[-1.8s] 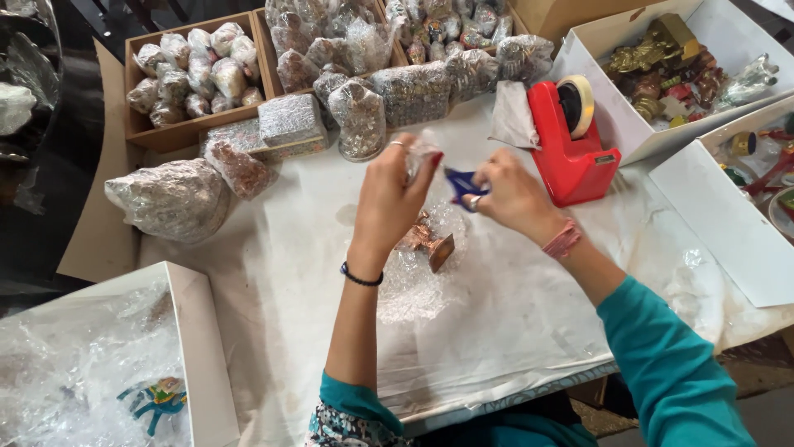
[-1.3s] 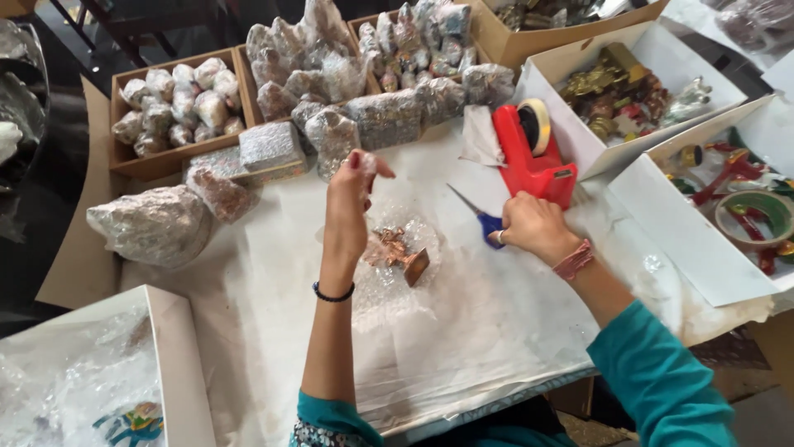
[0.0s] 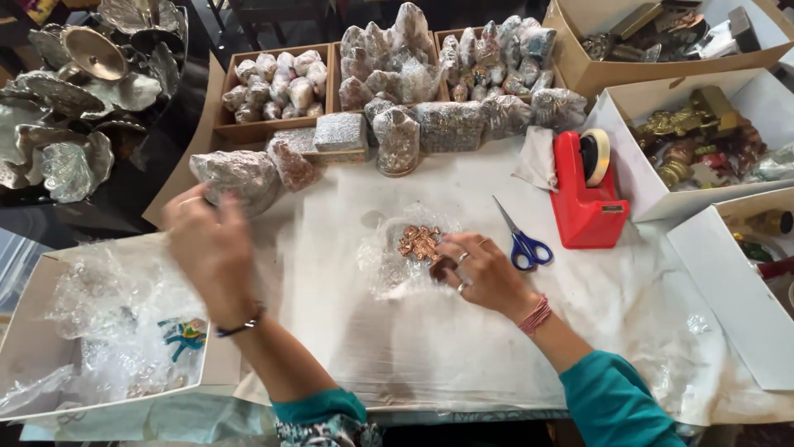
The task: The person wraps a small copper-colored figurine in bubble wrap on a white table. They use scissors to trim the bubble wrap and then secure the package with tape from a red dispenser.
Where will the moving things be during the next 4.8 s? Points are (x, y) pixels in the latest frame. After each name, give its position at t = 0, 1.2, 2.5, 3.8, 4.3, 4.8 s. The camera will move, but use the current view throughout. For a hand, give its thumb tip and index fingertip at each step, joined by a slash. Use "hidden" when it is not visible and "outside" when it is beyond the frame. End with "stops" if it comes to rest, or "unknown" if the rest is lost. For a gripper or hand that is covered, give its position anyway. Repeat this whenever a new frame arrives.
small copper figurine: (426, 250) (411, 251) (411, 253) (416, 265) (421, 267) (414, 262)
bubble wrap sheet: (403, 256) (403, 269) (411, 267) (418, 264) (421, 260) (414, 257)
left hand: (230, 199)/(215, 200) (420, 323)/(382, 228) (385, 303)/(388, 296) (398, 271)/(398, 254) (408, 259)/(397, 262) (438, 289)/(424, 264)
right hand: (451, 270)/(443, 243) (434, 266)/(426, 257) (436, 269)/(425, 255) (441, 275)/(447, 271) (444, 262)/(442, 264) (442, 261)/(443, 258)

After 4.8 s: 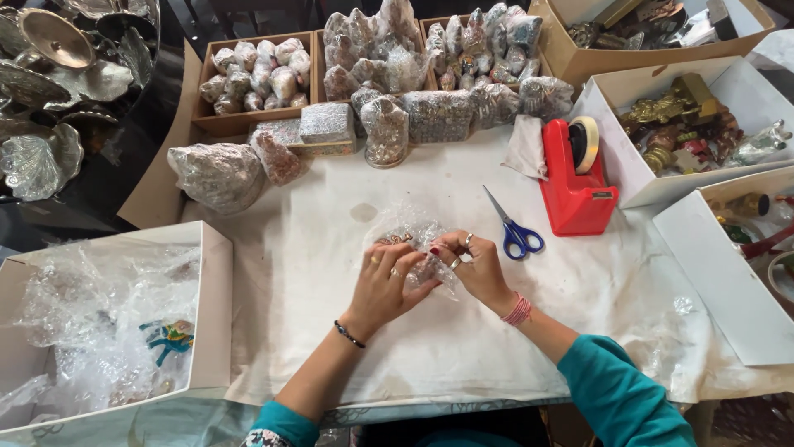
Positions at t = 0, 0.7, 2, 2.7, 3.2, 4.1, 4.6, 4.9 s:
small copper figurine: (409, 252) (402, 252) (414, 250) (414, 263) (399, 267) (403, 267) (420, 271) (431, 261)
bubble wrap sheet: (414, 247) (412, 243) (416, 246) (418, 257) (401, 255) (407, 259) (422, 264) (434, 257)
left hand: (435, 280)/(421, 254) (423, 269)/(415, 263) (399, 270)/(392, 256) (407, 260)/(402, 251) (375, 236)/(366, 220) (397, 254)/(410, 248) (418, 299)/(420, 261) (415, 286)/(419, 259)
right hand: (437, 250)/(437, 248) (434, 303)/(435, 268) (429, 271)/(431, 235) (431, 283)/(428, 242) (415, 292)/(410, 265) (422, 282)/(416, 267) (422, 284)/(422, 263) (434, 275)/(438, 242)

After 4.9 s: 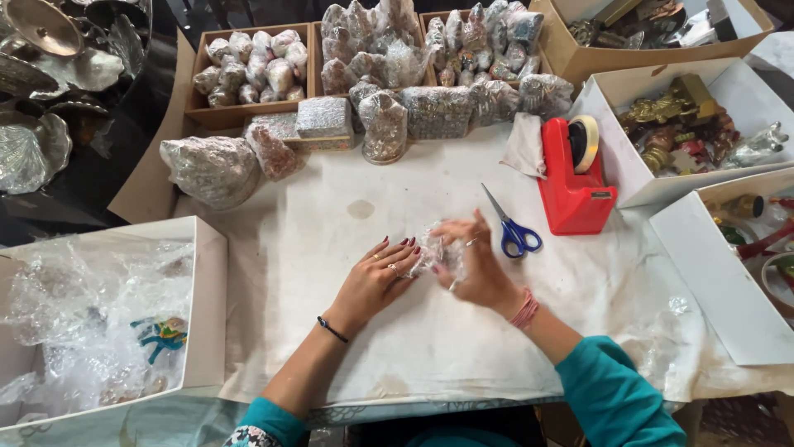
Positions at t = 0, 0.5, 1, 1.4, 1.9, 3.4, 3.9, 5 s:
small copper figurine: (431, 256) (436, 257) (421, 257) (422, 264) (424, 261) (416, 281) (420, 271) (422, 261)
bubble wrap sheet: (433, 252) (442, 255) (424, 261) (422, 264) (419, 264) (415, 281) (420, 268) (422, 258)
left hand: (414, 281)/(418, 254) (411, 275)/(420, 251) (399, 273)/(419, 262) (400, 279)/(416, 271) (393, 265)/(387, 213) (411, 266)/(417, 269) (414, 267)/(425, 248) (416, 272)/(403, 254)
right hand: (433, 270)/(438, 237) (475, 223)/(463, 211) (430, 274)/(427, 232) (433, 266)/(433, 241) (430, 267)/(426, 249) (419, 285)/(416, 265) (419, 279)/(420, 257) (437, 263)/(437, 252)

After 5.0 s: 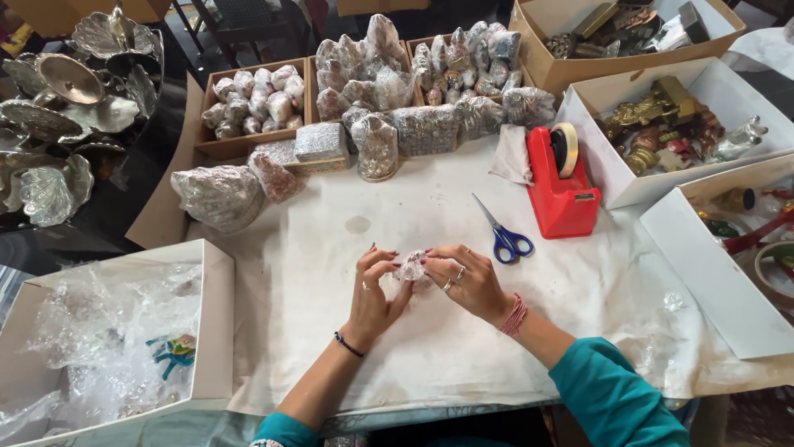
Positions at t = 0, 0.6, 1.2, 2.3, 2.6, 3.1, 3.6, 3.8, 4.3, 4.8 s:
small copper figurine: (413, 269) (415, 266) (415, 268) (412, 265) (414, 266) (407, 226) (412, 230) stops
bubble wrap sheet: (413, 267) (415, 263) (415, 266) (412, 265) (416, 266) (413, 226) (418, 228) stops
strip of clear tape: hidden hidden hidden hidden hidden hidden (586, 162) (583, 176) (586, 194) (535, 236)
left hand: (410, 281)/(394, 264) (410, 282)/(401, 270) (407, 282)/(401, 270) (409, 271)/(398, 243) (417, 267)/(423, 253) (406, 222)/(406, 212) (419, 229)/(418, 223) (418, 231)/(416, 233) stops
right hand: (428, 271)/(425, 260) (427, 275)/(426, 274) (429, 274)/(420, 269) (425, 268)/(435, 265) (432, 262)/(445, 255) (540, 185)/(558, 174) (605, 161)/(601, 164) (590, 169)/(582, 180) (603, 200)/(596, 203) (541, 243)/(539, 245)

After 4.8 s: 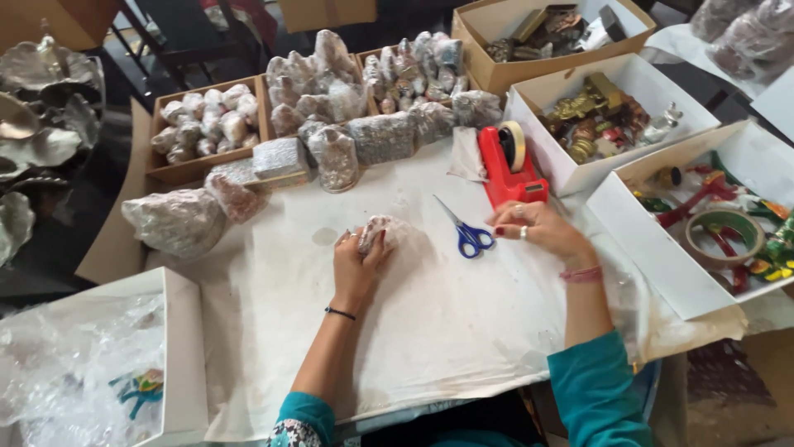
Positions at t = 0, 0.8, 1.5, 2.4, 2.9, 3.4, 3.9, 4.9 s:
strip of clear tape: (491, 226) (386, 229) (380, 234) hidden hidden hidden hidden hidden
left hand: (383, 235)/(381, 238) (381, 238)/(381, 231) (384, 242)/(382, 231) (363, 219)/(375, 229) (329, 224)/(374, 212) (379, 235)/(379, 226) (375, 235)/(386, 231) (391, 239)/(399, 230)
right hand: (498, 233)/(497, 234) (395, 230)/(389, 235) (388, 233)/(386, 238) (388, 243)/(398, 238) (388, 245)/(380, 228) (397, 249)/(385, 229) (389, 244)/(387, 228) (409, 222)/(408, 216)

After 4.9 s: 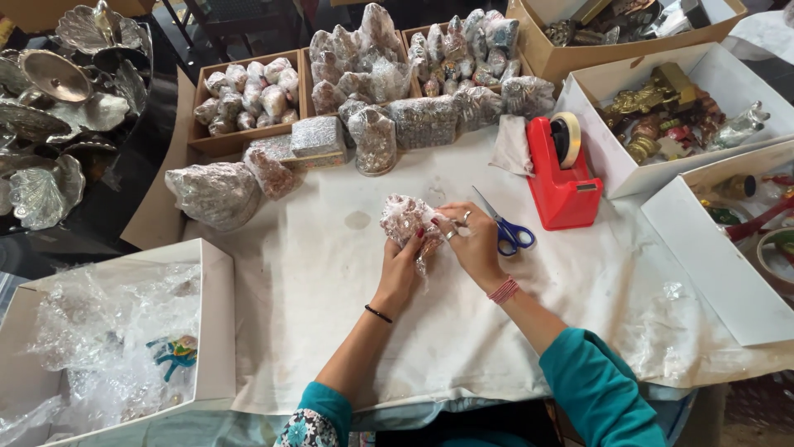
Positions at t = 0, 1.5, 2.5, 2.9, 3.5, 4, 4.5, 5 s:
left hand: (418, 232)/(427, 223) (399, 239)/(417, 224) (422, 255)/(421, 233) (426, 250)/(423, 220) (411, 234)/(416, 222) (408, 229)/(425, 224) (410, 232)/(419, 212) (396, 224)/(397, 200)
right hand: (438, 217)/(437, 211) (437, 236)/(420, 226) (435, 247)/(421, 217) (433, 235)/(427, 228) (426, 243)/(424, 233) (418, 265)/(415, 252) (435, 240)/(439, 223) (433, 233)/(417, 223)

